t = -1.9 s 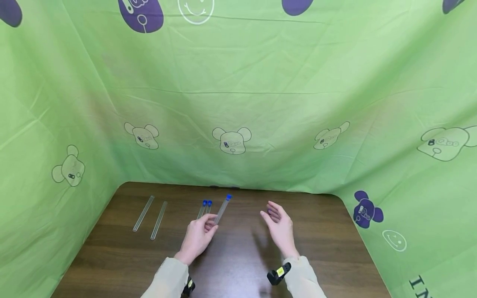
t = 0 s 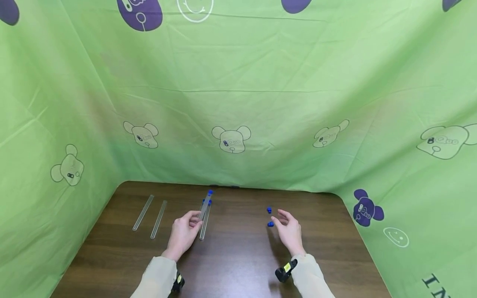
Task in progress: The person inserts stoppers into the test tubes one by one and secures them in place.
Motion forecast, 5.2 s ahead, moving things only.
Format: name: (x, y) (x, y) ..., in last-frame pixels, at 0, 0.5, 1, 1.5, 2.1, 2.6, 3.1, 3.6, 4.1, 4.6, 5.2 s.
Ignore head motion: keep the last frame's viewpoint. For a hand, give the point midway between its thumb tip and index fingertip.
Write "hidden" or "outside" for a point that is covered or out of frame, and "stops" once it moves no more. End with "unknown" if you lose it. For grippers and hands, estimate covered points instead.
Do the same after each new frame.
clear test tube with blue stopper: (204, 207) (196, 207) (190, 209) (188, 215) (186, 217) stops
small blue stopper: (271, 224) (271, 224) (271, 224) (269, 224) (269, 224) (268, 223) (268, 222) (271, 221) (275, 218) stops
left hand: (214, 217) (207, 216) (201, 218) (199, 222) (198, 223) (197, 222) (196, 220) (191, 215) (184, 212) (179, 215) (173, 219)
right hand: (288, 213) (288, 217) (286, 219) (285, 219) (283, 222) (282, 223) (281, 224) (284, 222) (287, 220) stops

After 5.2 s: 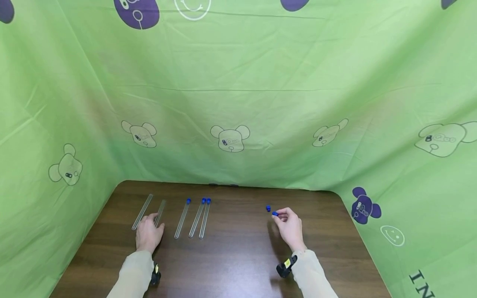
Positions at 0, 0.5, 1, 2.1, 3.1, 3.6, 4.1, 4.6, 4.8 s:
clear test tube: (159, 216) (160, 217) (163, 213) (178, 202) (198, 202) (205, 203) (212, 204) (217, 207) (220, 208)
small blue stopper: (275, 214) (274, 211) (273, 211) (275, 208) (271, 205) (269, 203) (267, 202) stops
left hand: (172, 218) (170, 221) (174, 217) (190, 206) (209, 206) (217, 207) (224, 210) (228, 213) (230, 215)
right hand: (287, 215) (286, 212) (285, 210) (286, 207) (282, 204) (280, 203) (278, 201) (276, 199) (275, 199)

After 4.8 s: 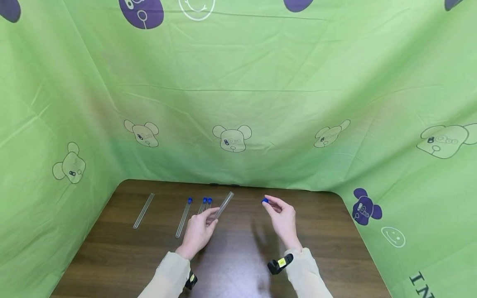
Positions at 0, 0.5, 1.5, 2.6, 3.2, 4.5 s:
clear test tube: (223, 207) (227, 211) (232, 213) (238, 214) stops
small blue stopper: (265, 200) (262, 200) (259, 199) (253, 200) stops
left hand: (231, 214) (236, 218) (240, 220) (243, 222) stops
right hand: (277, 199) (274, 199) (270, 198) (266, 198) (263, 200) (262, 200)

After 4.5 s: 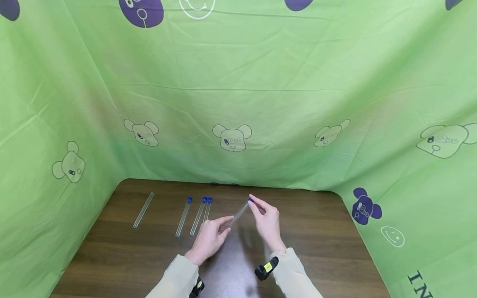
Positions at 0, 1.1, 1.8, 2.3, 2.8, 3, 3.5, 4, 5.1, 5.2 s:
small blue stopper: (250, 200) (249, 199) (249, 199) (249, 198) (250, 199) (250, 199) (249, 199) (249, 199) (240, 198) (239, 198)
right hand: (262, 199) (258, 199) (259, 199) (257, 199) (258, 199) (257, 199) (257, 199) (257, 199) (272, 194) (273, 194)

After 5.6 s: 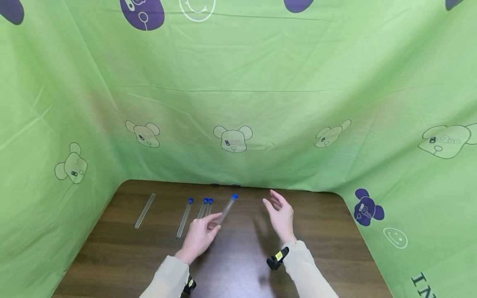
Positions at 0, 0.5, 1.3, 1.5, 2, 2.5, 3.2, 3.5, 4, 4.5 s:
clear test tube: (226, 212) (221, 211) (208, 210) (203, 208) (188, 207) (183, 213) (181, 215) (177, 215) (173, 218) (173, 218)
small blue stopper: (235, 197) (229, 196) (216, 195) (211, 194) (195, 191) (189, 196) (186, 198) (183, 198) (180, 200) (180, 201)
left hand: (234, 220) (228, 220) (216, 219) (212, 217) (199, 215) (194, 220) (192, 221) (189, 220) (185, 221) (184, 222)
right hand: (280, 194) (285, 195) (286, 202) (284, 203) (282, 207) (279, 211) stops

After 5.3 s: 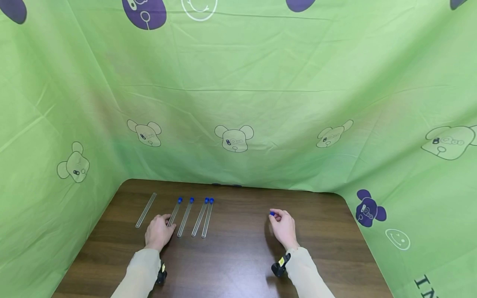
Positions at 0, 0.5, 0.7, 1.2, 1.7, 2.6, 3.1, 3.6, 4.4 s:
clear test tube: (146, 210) (146, 210) (146, 210) (146, 210) (148, 210) (151, 209) (154, 204) (160, 200) (178, 200)
left hand: (185, 220) (176, 213) (171, 213) (163, 215) (158, 215) (160, 220) (163, 216) (169, 211) (187, 210)

